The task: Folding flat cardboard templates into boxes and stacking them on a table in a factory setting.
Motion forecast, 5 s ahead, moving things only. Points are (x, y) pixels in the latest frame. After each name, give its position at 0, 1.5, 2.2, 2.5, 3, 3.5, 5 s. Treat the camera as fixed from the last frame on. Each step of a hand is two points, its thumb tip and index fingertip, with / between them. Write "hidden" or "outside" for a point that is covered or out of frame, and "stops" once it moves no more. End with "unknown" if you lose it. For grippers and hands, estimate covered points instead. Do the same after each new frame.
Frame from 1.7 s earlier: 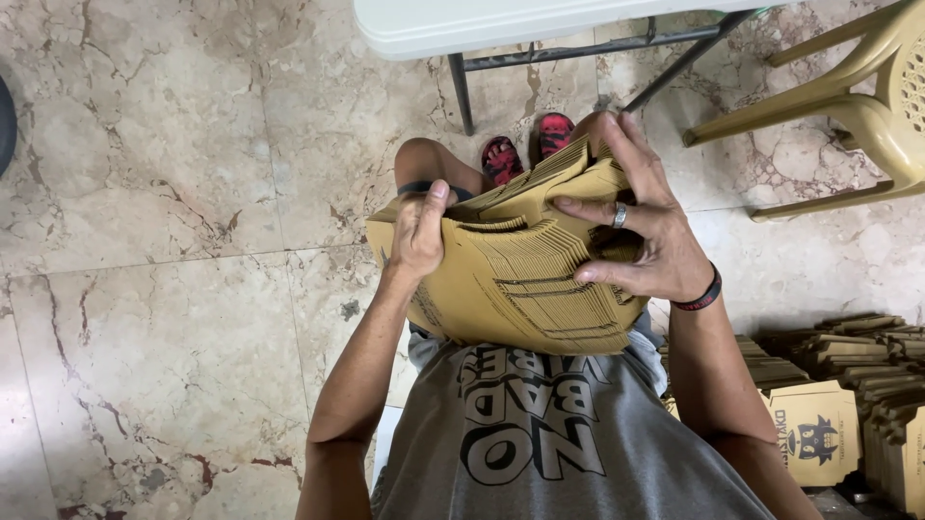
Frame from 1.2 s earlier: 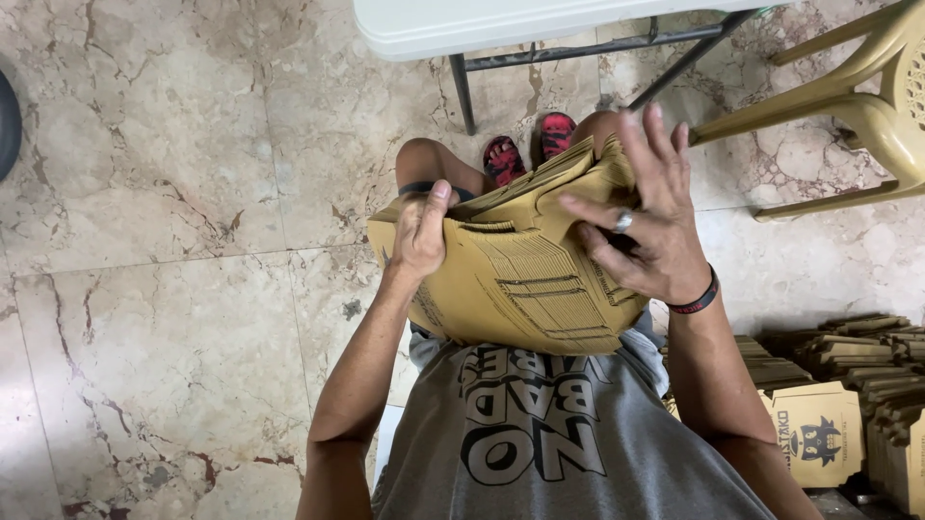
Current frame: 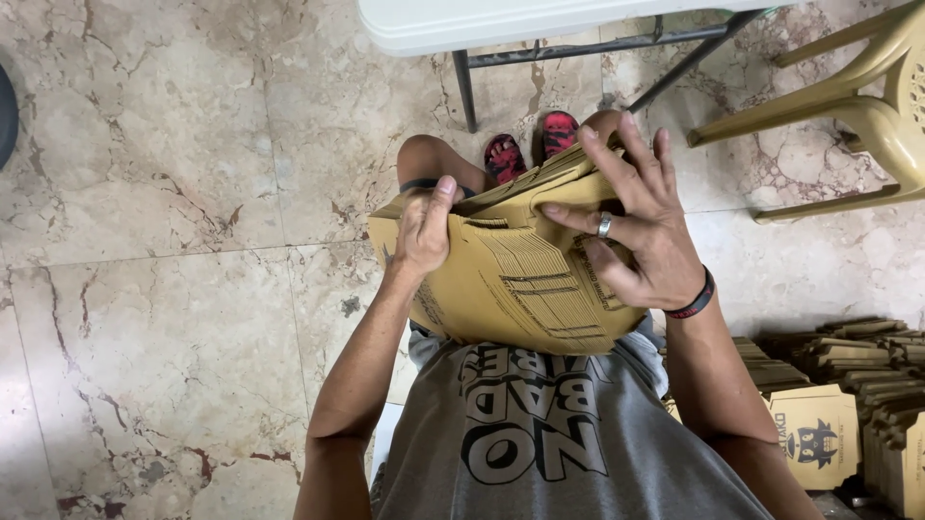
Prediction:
right hand: (577, 247)/(545, 211) (548, 271)/(540, 211) (550, 245)/(547, 195) (556, 240)/(525, 208) (537, 270)/(528, 213) (543, 261)/(533, 215) (534, 265)/(523, 219)

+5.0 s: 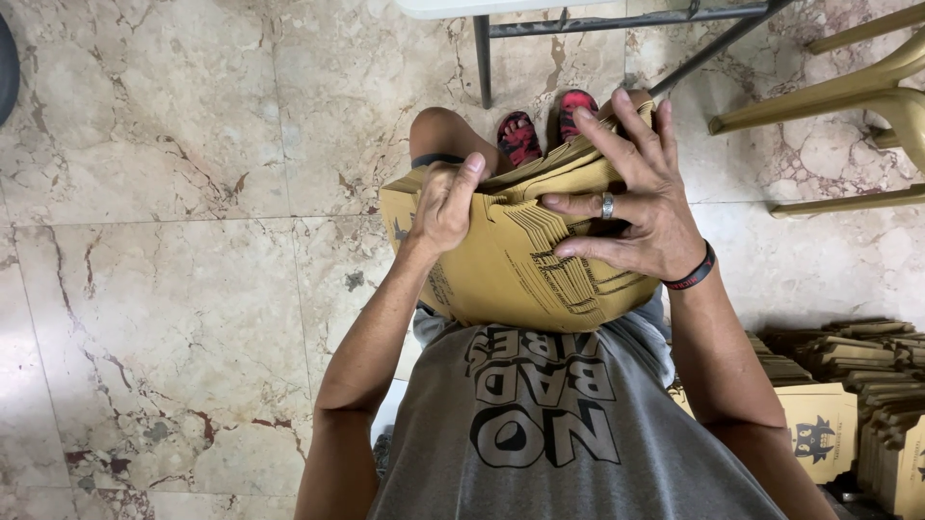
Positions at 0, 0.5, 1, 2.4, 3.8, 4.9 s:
bundle of flat brown printed cardboard templates: (523, 235) (524, 235) (524, 234) (515, 242) outside outside
left hand: (471, 165)/(470, 212) (473, 167)/(463, 215) (474, 165)/(462, 213) (515, 149)/(488, 101) outside outside
right hand: (552, 250)/(546, 201) (553, 249)/(548, 202) (555, 228)/(551, 202) (611, 225)/(675, 148) outside outside

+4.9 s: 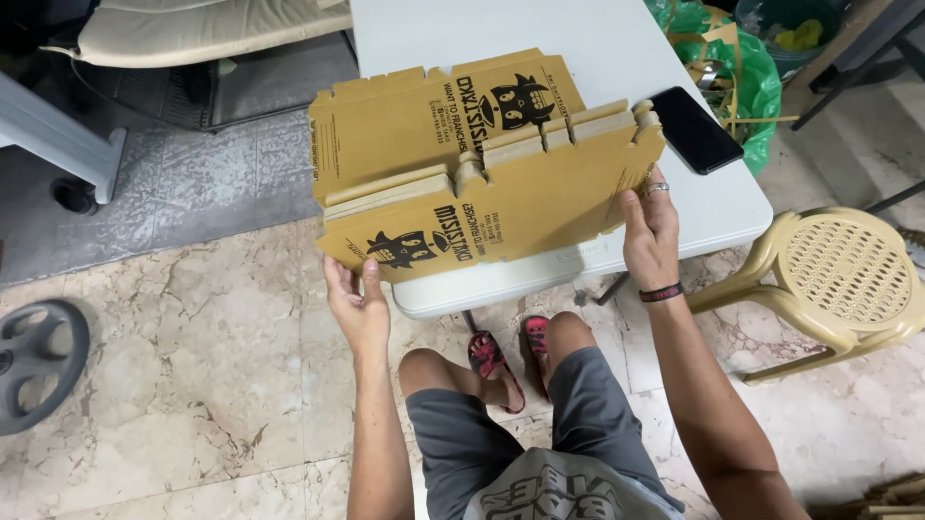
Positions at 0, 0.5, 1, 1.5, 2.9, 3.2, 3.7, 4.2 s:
bundle of flat brown printed cardboard templates: (494, 198) (497, 204) (496, 202) (497, 224) (450, 127) (450, 123) (457, 122) (464, 113)
left hand: (378, 262)/(330, 234) (379, 271)/(333, 244) (379, 275)/(332, 249) (371, 311)/(338, 275) (321, 140)/(309, 141) (324, 140)/(312, 142) (322, 140)/(311, 143) (348, 206)/(303, 130)
right hand: (628, 187)/(641, 147) (634, 194)/(644, 154) (641, 186)/(641, 156) (657, 202)/(655, 179) (606, 157)/(616, 141) (592, 151)/(627, 157) (593, 155)/(617, 155) (586, 173)/(595, 133)

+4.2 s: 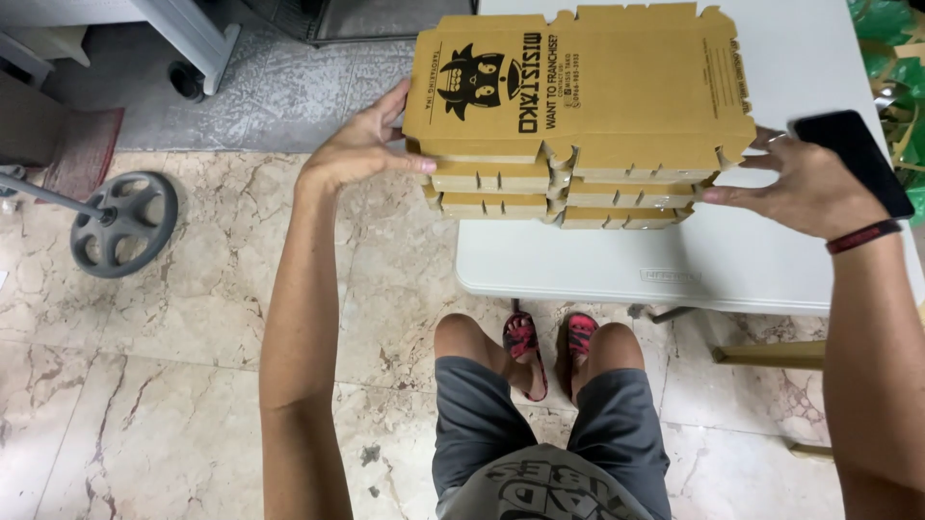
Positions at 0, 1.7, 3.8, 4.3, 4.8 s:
bundle of flat brown printed cardboard templates: (578, 90) hidden (533, 84) stops
left hand: (435, 170)/(410, 77) (484, 338)/(461, 318) (467, 340)/(446, 321) (470, 338)/(448, 319) (519, 364)/(511, 324)
right hand: (706, 198)/(731, 153) outside unknown

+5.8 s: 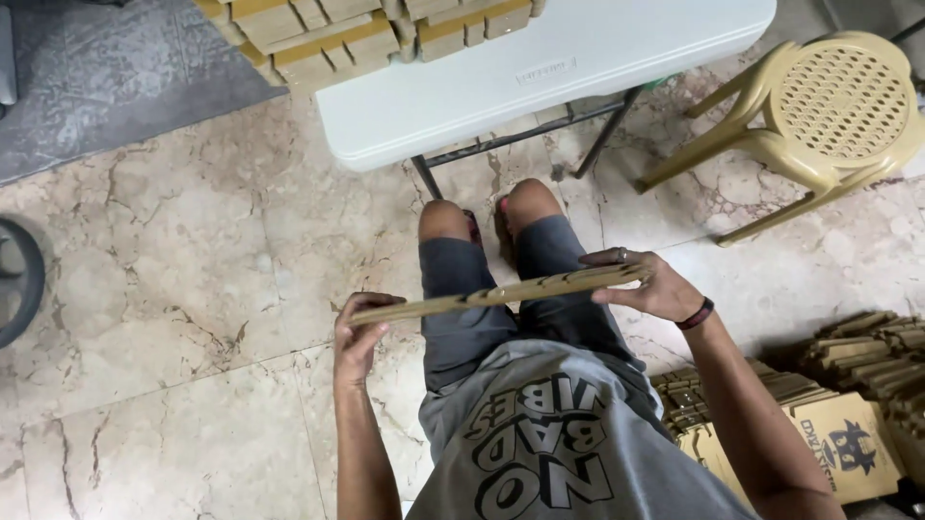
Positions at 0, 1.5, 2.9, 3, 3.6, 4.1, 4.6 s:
bundle of flat brown printed cardboard templates: (499, 295) (551, 318) (520, 320) (512, 317) (524, 314) stops
left hand: (387, 322)/(377, 297) (448, 257)/(461, 240) (433, 254)/(447, 295) (441, 247)/(441, 290) (424, 234)/(421, 291) (419, 235)/(411, 289) (413, 241)/(405, 293)
right hand: (593, 300)/(584, 279) (577, 212)/(577, 248) (447, 309)/(489, 277) (449, 300)/(486, 270) (507, 211)/(492, 220) (576, 306)/(601, 308) (571, 301)/(591, 304)

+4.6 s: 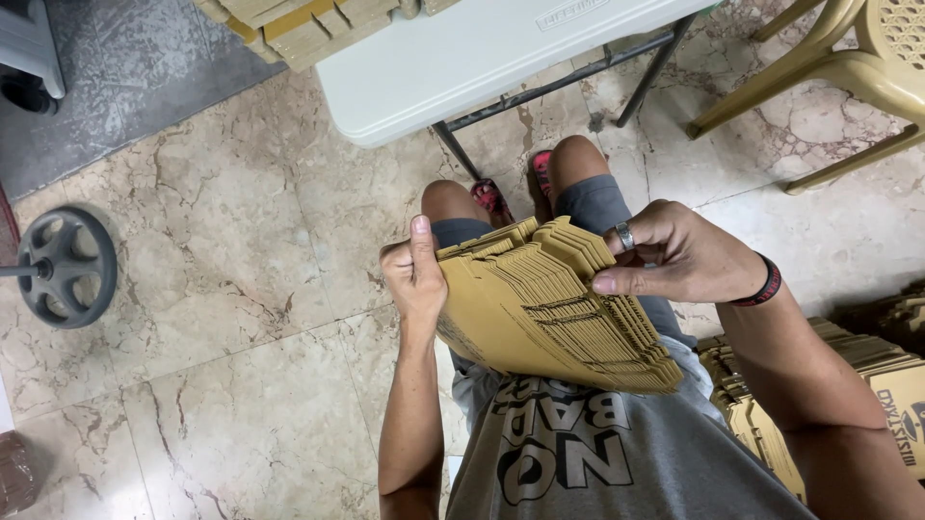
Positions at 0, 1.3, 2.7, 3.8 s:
bundle of flat brown printed cardboard templates: (546, 303) (546, 295) (526, 286) (529, 284)
left hand: (423, 225)/(420, 280) (429, 223)/(437, 281) stops
right hand: (597, 290)/(621, 292) (574, 279)/(552, 248) (550, 295)/(537, 235) (555, 280)/(541, 234)

